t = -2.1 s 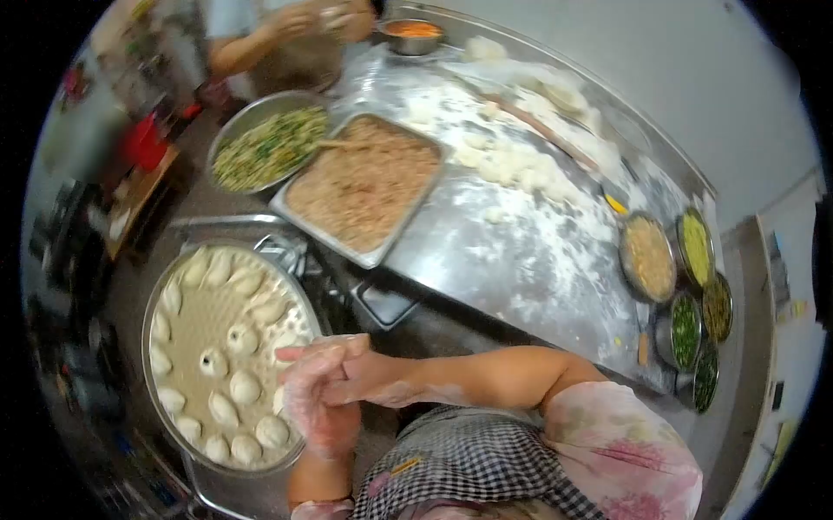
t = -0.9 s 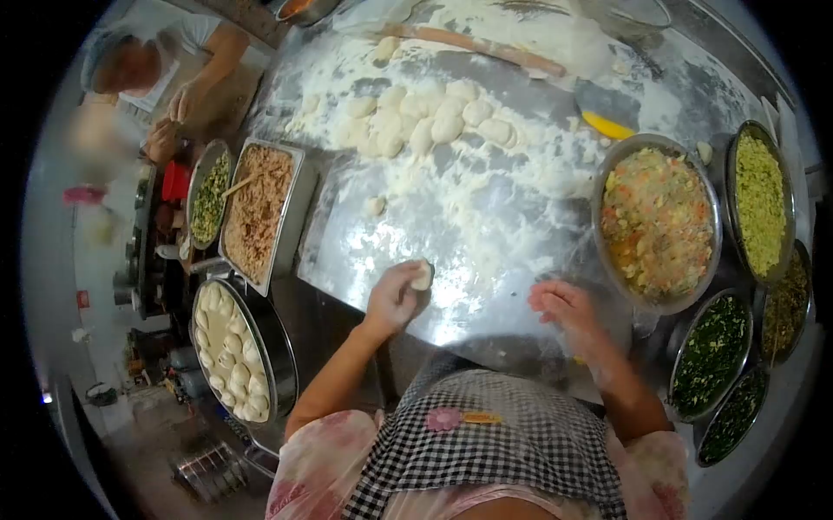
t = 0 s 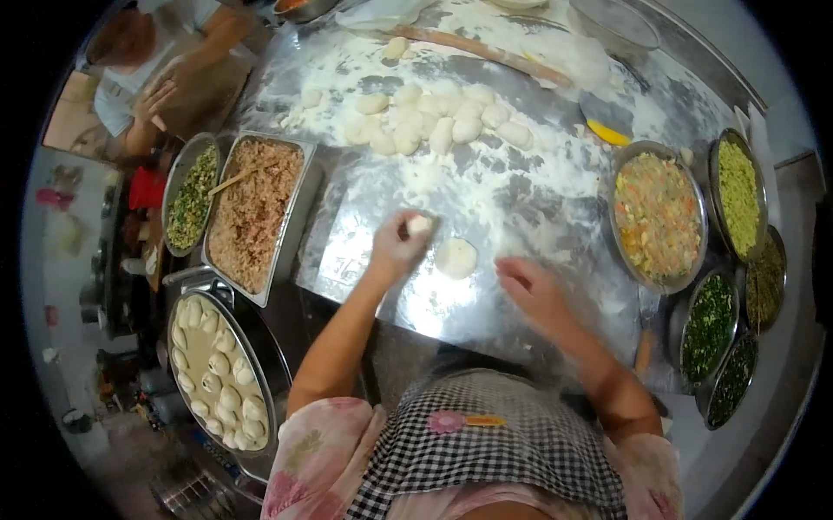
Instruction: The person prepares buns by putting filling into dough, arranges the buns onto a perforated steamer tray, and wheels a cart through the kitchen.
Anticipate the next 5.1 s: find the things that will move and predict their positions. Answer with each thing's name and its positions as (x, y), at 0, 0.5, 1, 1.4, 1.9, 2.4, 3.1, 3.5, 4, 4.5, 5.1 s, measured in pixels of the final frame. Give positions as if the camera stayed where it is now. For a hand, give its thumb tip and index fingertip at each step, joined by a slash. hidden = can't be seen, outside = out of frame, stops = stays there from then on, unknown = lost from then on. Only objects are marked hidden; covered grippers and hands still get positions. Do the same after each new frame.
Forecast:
dough wrapper / bun with green bean filling: (456, 257) (456, 257) (456, 257) (459, 258) (464, 259) (602, 308) (763, 283) (765, 265) (758, 264) (756, 268) (757, 272)
small dough scrap: (419, 226) (465, 319) (389, 218) (381, 223) (381, 223) (381, 223) hidden hidden hidden hidden hidden
wooden filling spatula: (759, 307) (759, 307) (759, 307) (759, 307) (759, 307) (759, 307) (769, 293) (775, 285) (765, 285) (764, 289) (771, 295)
left hand: (429, 234)/(421, 219) (461, 325)/(465, 292) (398, 222)/(370, 183) (494, 261)/(492, 219) (461, 256)/(446, 247) (618, 321)/(622, 307) (766, 294)/(765, 282) (768, 281)/(766, 264) (757, 275)/(760, 259) (752, 276)/(760, 259) (753, 282)/(764, 262)
right hand: (503, 278)/(499, 261) (462, 322)/(458, 312) (456, 259)/(461, 247) (520, 242)/(521, 246) (515, 302)/(514, 292) (647, 300)/(649, 293) (770, 302)/(764, 310) (774, 308)/(773, 306) (766, 302)/(763, 296) (763, 307)/(761, 299) (769, 320)/(767, 313)

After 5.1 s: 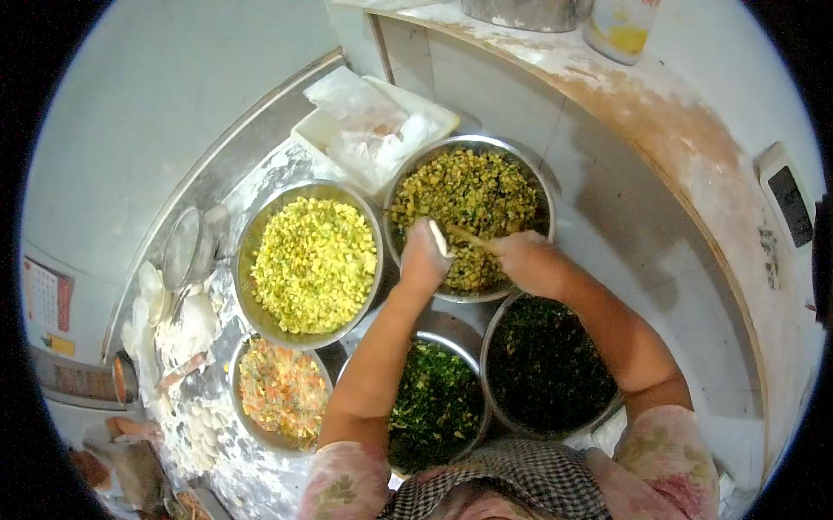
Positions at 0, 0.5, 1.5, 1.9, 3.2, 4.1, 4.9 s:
dough wrapper / bun with green bean filling: (437, 238) (434, 236) (439, 250) (443, 258) (445, 291) (294, 512) outside
wooden filling spatula: (469, 238) (480, 222) (467, 197) (431, 203) (499, 234) stops
left hand: (448, 252)/(428, 219) (444, 251)/(424, 219) (464, 264)/(447, 222) (464, 290)/(458, 237) (465, 297)/(458, 253) (299, 519)/(304, 506) outside/(259, 515)
right hand: (507, 258)/(498, 253) (506, 245)/(500, 244) (469, 255)/(461, 250) (480, 249)/(461, 223) (473, 309)/(466, 278) outside outside

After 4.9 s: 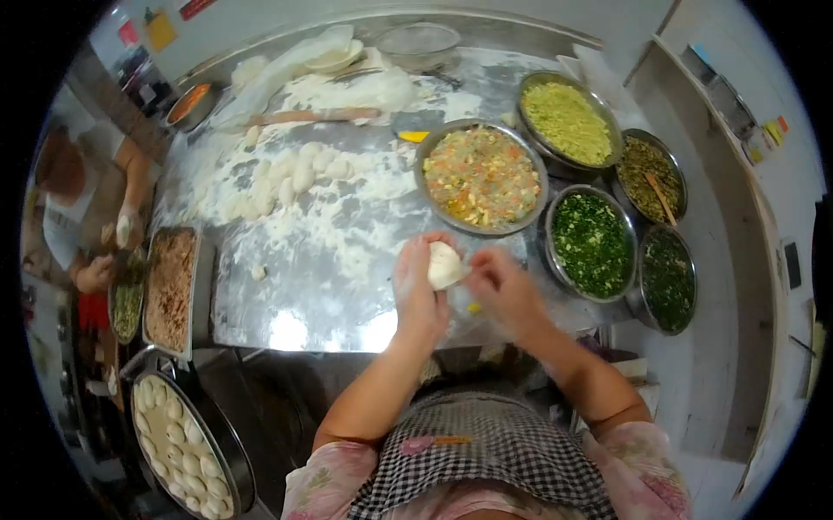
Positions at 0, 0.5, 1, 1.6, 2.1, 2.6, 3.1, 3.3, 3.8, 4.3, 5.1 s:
dough wrapper / bun with green bean filling: (444, 265) (522, 271) (581, 248) (570, 229) (545, 199) (341, 304) (199, 418) (188, 433) (154, 443) hidden hidden
left hand: (414, 243)/(437, 239) (504, 235)/(534, 248) (573, 221)/(589, 233) (557, 203)/(571, 216) (527, 174)/(543, 180) (316, 282)/(334, 275) (188, 404)/(191, 395) (175, 423)/(177, 413) (150, 463)/(149, 439) (145, 473)/(141, 460) (246, 224)/(239, 216)
right hand: (468, 274)/(472, 265) (541, 280)/(542, 267) (615, 210)/(608, 196) (629, 149)/(632, 154) (602, 157)/(602, 150) (372, 304)/(351, 303) (197, 420)/(185, 416) (189, 431)/(179, 428) (159, 447)/(151, 442) (150, 420)/(144, 410) (420, 301)/(418, 291)

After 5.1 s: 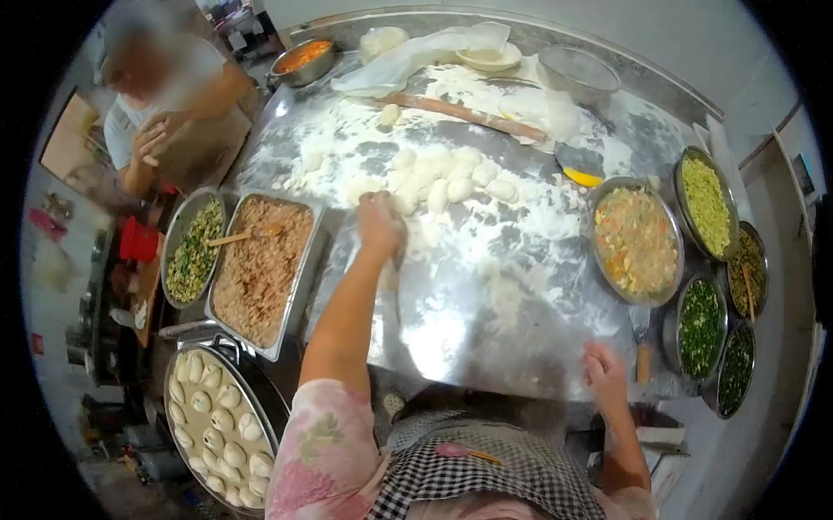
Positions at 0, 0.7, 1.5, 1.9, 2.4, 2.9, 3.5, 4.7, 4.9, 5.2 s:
dough wrapper / bun with yellow-green filling: (376, 200) (462, 281) (470, 302) (483, 307) (604, 307) (687, 243) (716, 196) (719, 208) (717, 208) (711, 205)
wooden filling spatula: (748, 290) (748, 290) (748, 290) (748, 290) (748, 290) (750, 276) (705, 228) (715, 227) stops
left hand: (393, 209)/(385, 197) (470, 285)/(465, 263) (482, 282)/(474, 259) (486, 307)/(472, 305) (627, 317)/(624, 309) (697, 246)/(693, 236) (724, 205)/(718, 194) (726, 222)/(716, 198) (722, 216)/(713, 195) (714, 214)/(709, 193)
right hand: (588, 360)/(585, 348) (576, 326)/(570, 320) (559, 343)/(562, 351) (528, 328)/(522, 317) (692, 273)/(689, 271) (760, 297)/(762, 291) (733, 243)/(727, 236) (737, 242)/(730, 233) (743, 246)/(737, 240) (738, 239)/(731, 235)

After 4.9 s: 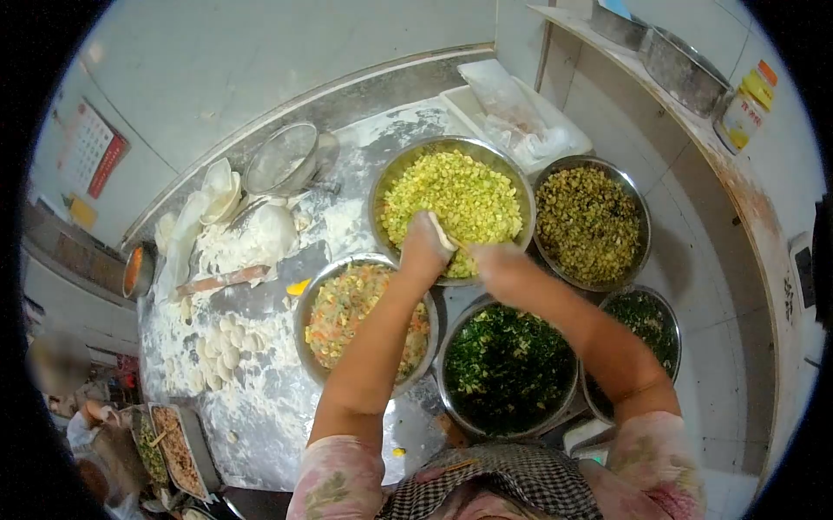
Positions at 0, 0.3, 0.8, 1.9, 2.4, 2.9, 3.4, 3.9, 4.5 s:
dough wrapper / bun with yellow-green filling: (441, 233) (439, 229) (446, 240) (417, 215) (436, 238) (410, 232) (402, 222) (414, 214) (396, 256)
wooden filling spatula: (465, 247) (466, 236) (469, 251) (484, 182) (438, 198) (439, 233) (461, 205) (437, 213) (471, 206)
left hand: (455, 236)/(427, 221) (449, 238)/(427, 219) (451, 252)/(432, 221) (444, 223)/(421, 195) (459, 266)/(449, 205) (432, 245)/(428, 219) (421, 235)/(415, 211) (432, 217)/(429, 195) (414, 262)/(393, 220)
right hand: (488, 266)/(479, 260) (484, 255)/(477, 253) (487, 265)/(480, 261) (491, 233)/(485, 221) (458, 235)/(449, 217) (500, 239)/(474, 228) (474, 213)/(474, 221) (487, 234)/(467, 222) (427, 272)/(418, 238)

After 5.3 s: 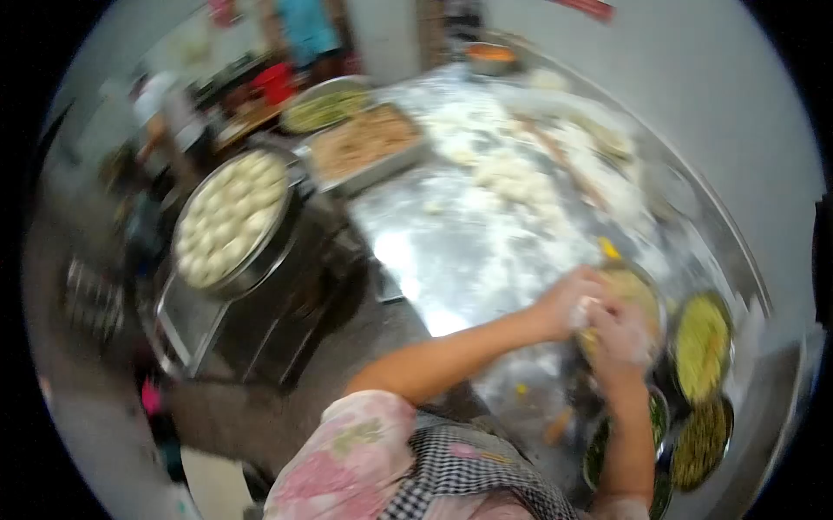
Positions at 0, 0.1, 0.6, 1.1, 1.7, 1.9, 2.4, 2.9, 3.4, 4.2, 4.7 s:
dough wrapper / bun with yellow-green filling: (587, 309) (553, 293) (413, 284) (422, 283) (469, 410) (490, 403) (505, 399) (512, 379) (426, 335) (227, 288) (214, 182)
left hand: (602, 321)/(604, 305) (568, 301)/(564, 297) (386, 250)/(395, 238) (406, 257)/(427, 261) (483, 391)/(491, 403) (504, 385)/(513, 396) (522, 384)/(525, 392) (522, 359)/(533, 368) (426, 312)/(440, 319) (209, 279)/(230, 268) (181, 296)/(195, 289)
right hand: (597, 322)/(592, 304) (583, 299)/(576, 282) (429, 261)/(408, 264) (433, 293)/(435, 294) (475, 413)/(479, 402) (531, 403)/(533, 396) (530, 395)/(535, 394) (546, 385)/(546, 386) (434, 335)/(439, 329) (230, 296)/(220, 281) (211, 185)/(211, 178)

